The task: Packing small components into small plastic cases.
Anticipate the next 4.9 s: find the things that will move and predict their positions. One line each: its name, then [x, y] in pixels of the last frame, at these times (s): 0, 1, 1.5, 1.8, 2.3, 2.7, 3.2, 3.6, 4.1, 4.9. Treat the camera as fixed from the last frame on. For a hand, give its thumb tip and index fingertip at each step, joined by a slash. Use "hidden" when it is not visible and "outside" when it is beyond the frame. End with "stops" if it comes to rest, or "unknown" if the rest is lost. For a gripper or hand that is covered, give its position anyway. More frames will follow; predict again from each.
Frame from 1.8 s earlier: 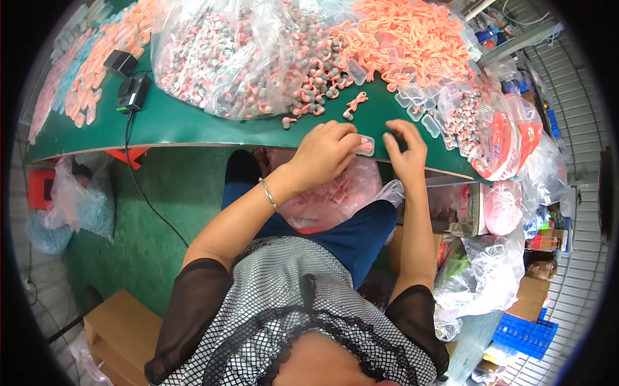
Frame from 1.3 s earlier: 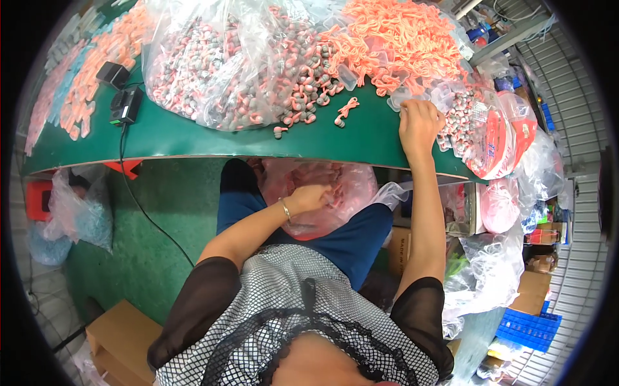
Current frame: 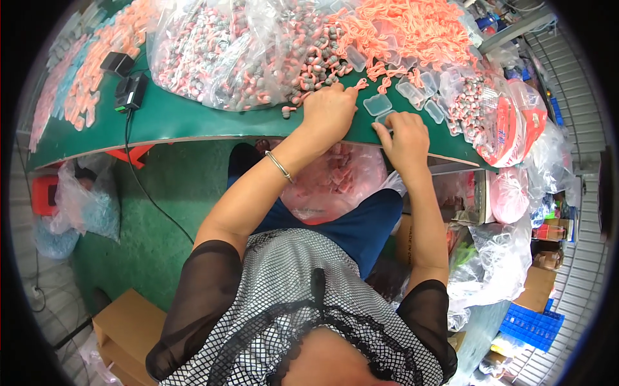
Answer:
bundled orange cord: hidden [391, 81] [391, 81] [391, 81] [391, 81] [391, 81] [385, 92] [379, 115] [382, 120] hidden
gray and pink earplug: hidden hidden [360, 108] [373, 116] [372, 122] [374, 122] [373, 122] hidden hidden hidden
gray and pink earplug: hidden hidden [457, 109] [398, 117] [383, 121] hidden hidden hidden hidden hidden
left hand: [353, 106]/[347, 98] [348, 105]/[345, 98] [354, 109]/[356, 103] [369, 118]/[370, 113] [371, 126]/[373, 114] [369, 130]/[372, 112] [370, 130]/[372, 111] [371, 128]/[375, 104] [370, 129]/[373, 111] [374, 126]/[375, 114]
right hand: [376, 126]/[390, 126] [449, 108]/[454, 104] [458, 116]/[459, 111] [408, 120]/[407, 115] [383, 126]/[383, 119] [389, 115]/[388, 109] [392, 90]/[391, 86] [389, 121]/[391, 115] [394, 110]/[392, 100] [386, 129]/[390, 116]

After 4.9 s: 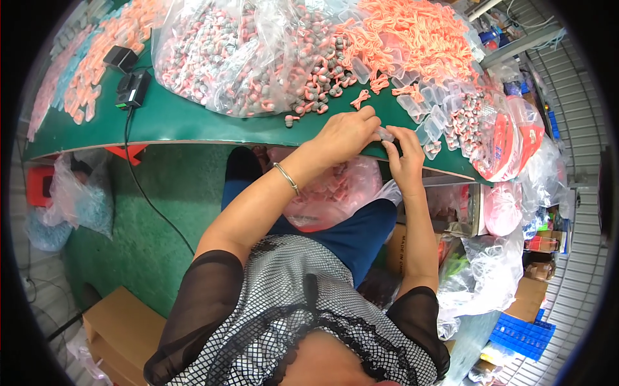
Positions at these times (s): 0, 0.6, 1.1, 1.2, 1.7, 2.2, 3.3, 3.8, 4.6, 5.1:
small clear plastic case: [384, 135] [360, 184] [347, 184] [354, 186] [357, 179] [360, 174] [346, 184] hidden hidden hidden
bundled orange cord: hidden hidden [348, 181] [355, 183] [359, 176] [361, 172] hidden hidden hidden hidden
left hand: [373, 138]/[375, 126] [353, 187]/[355, 176] [342, 193]/[342, 176] [346, 196]/[348, 174] [349, 198]/[351, 164] [352, 188]/[352, 156] [344, 149]/[346, 135] [338, 138]/[343, 132] [353, 127]/[359, 115] [389, 144]/[397, 133]
right hand: [385, 142]/[390, 129] [432, 136]/[440, 124] [398, 170]/[403, 153] [372, 194]/[377, 170] [361, 197]/[377, 173] [362, 188]/[375, 174] [340, 187]/[342, 176] [332, 188]/[333, 181] [419, 152]/[427, 142] [428, 159]/[437, 146]

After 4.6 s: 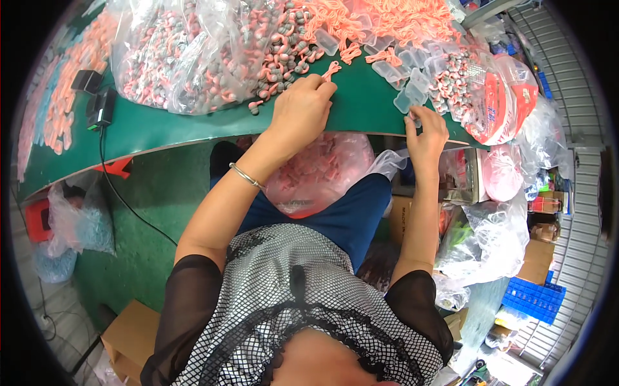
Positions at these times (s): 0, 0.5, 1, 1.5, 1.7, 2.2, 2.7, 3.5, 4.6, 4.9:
small clear plastic case: [416, 103] [416, 107] [396, 108] [357, 104] [354, 105] [356, 105] [355, 107] [351, 103] stops
gray and pink earplug: hidden hidden hidden hidden hidden [350, 116] [358, 108] [371, 110] [365, 111] [361, 108]
gray and pink earplug: [254, 106] [254, 106] [254, 106] [254, 106] [254, 106] [254, 106] [254, 106] hidden hidden [335, 103]
left hand: [327, 103]/[332, 88] [370, 115]/[377, 102] [386, 128]/[383, 104] [349, 125]/[350, 101] [349, 117]/[350, 102] [347, 112]/[352, 108] [344, 112]/[352, 108] [313, 108]/[313, 95] [287, 112]/[295, 106] [328, 102]/[330, 98]
right hand: [405, 120]/[412, 108] [416, 126]/[423, 111] [403, 131]/[403, 112] [369, 117]/[368, 108] [368, 112]/[366, 107] [385, 100]/[383, 92] [363, 113]/[365, 108] stops

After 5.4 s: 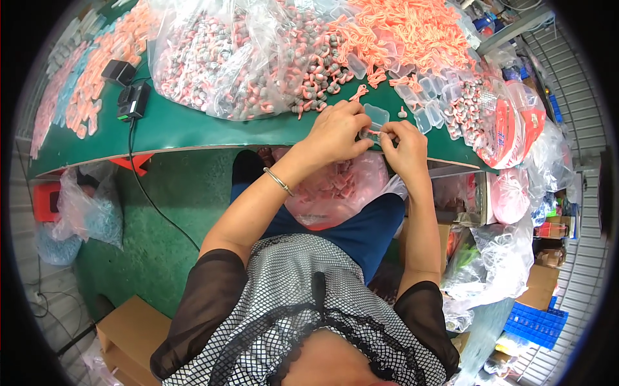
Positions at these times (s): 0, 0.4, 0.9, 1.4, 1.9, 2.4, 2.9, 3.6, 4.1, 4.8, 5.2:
small clear plastic case: [375, 124] [376, 125] [368, 127] [362, 126] [362, 127] [366, 133] [360, 137] stops
small clear plastic case: hidden hidden hidden hidden hidden hidden hidden [435, 115] [431, 130] [381, 116] [381, 116]
bundled orange cord: [360, 94] [360, 94] [360, 94] [364, 125] [364, 132] hidden hidden hidden hidden hidden hidden
gray and pink earplug: hidden hidden hidden hidden hidden hidden hidden [415, 133] hidden hidden [390, 114]
left hand: [366, 139]/[365, 128] [365, 145]/[367, 128] [359, 147]/[363, 126] [357, 146]/[357, 116] [356, 146]/[356, 121] [360, 139]/[360, 119] [351, 145]/[353, 132] [403, 139]/[406, 129] [390, 126]/[392, 124] [372, 114]/[371, 103] [332, 87]/[332, 83]
right hand: [382, 136]/[384, 132] [380, 136]/[384, 134] [369, 97]/[366, 89] [372, 129]/[376, 123] [381, 119]/[377, 110] [371, 141]/[373, 125] [401, 130]/[406, 118] [424, 122]/[440, 102] [422, 139]/[426, 131] [378, 111]/[379, 102] [390, 114]/[390, 108]

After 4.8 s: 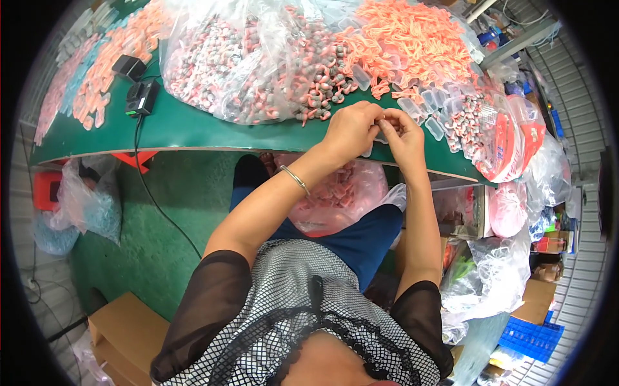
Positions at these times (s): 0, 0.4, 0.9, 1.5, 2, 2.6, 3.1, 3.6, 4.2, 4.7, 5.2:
small clear plastic case: [381, 135] [381, 135] [381, 135] [381, 135] [381, 135] [381, 135] [381, 135] [386, 124] [382, 123] stops
bundled orange cord: [380, 89] [380, 89] [380, 89] [380, 89] [380, 89] [380, 89] [380, 89] [380, 89] [380, 89] [379, 92] [390, 109]
gray and pink earplug: hidden [392, 126] [390, 128] [386, 130] [388, 131] [388, 131] [385, 133] [384, 132] [381, 132] hidden hidden
left hand: [375, 125]/[374, 114] [337, 97]/[337, 93] [338, 96]/[340, 96] [355, 112]/[361, 110] [361, 115]/[362, 112] [375, 112]/[373, 107] [375, 133]/[372, 130] [379, 127]/[377, 123] [375, 139]/[374, 127] [372, 139]/[375, 122] [373, 138]/[376, 111]
right hand: [381, 122]/[382, 113] [391, 126]/[392, 120] [390, 128]/[392, 123] [386, 129]/[389, 125] [386, 131]/[390, 126] [387, 131]/[391, 127] [385, 134]/[388, 129] [389, 132]/[389, 127] [396, 126]/[395, 122] [388, 98]/[389, 95] [400, 115]/[398, 108]

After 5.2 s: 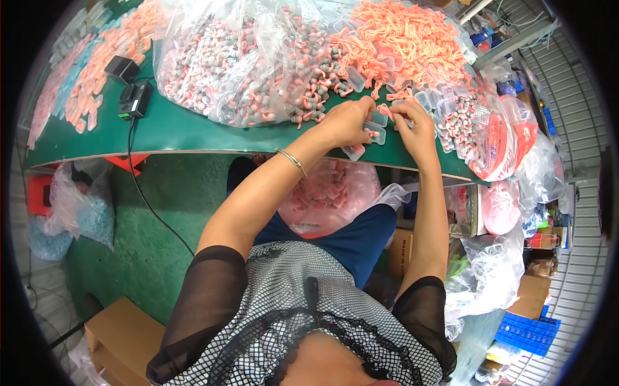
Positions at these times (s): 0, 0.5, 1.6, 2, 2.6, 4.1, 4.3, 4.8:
small clear plastic case: [376, 126] [377, 126] [385, 131] [379, 146] [366, 148] stops
small clear plastic case: hidden hidden hidden hidden [427, 120] [393, 145] stops
bundled orange cord: [385, 111] [374, 129] hidden hidden hidden hidden hidden hidden
gray and pink earplug: hidden hidden hidden [398, 125] [398, 125] [400, 116] [398, 146] hidden
left hand: [368, 140]/[370, 112] [367, 142]/[369, 124] [373, 134]/[374, 121] [366, 161]/[373, 139] [353, 130]/[353, 120] [368, 121]/[370, 120] [387, 147]/[388, 144] [381, 159]/[387, 151]
right hand: [395, 116]/[392, 110] [386, 130]/[382, 123] [382, 136]/[386, 125] [390, 143]/[393, 132] [421, 112]/[422, 109] [399, 119]/[401, 118] [399, 146]/[403, 142] [395, 153]/[398, 150]

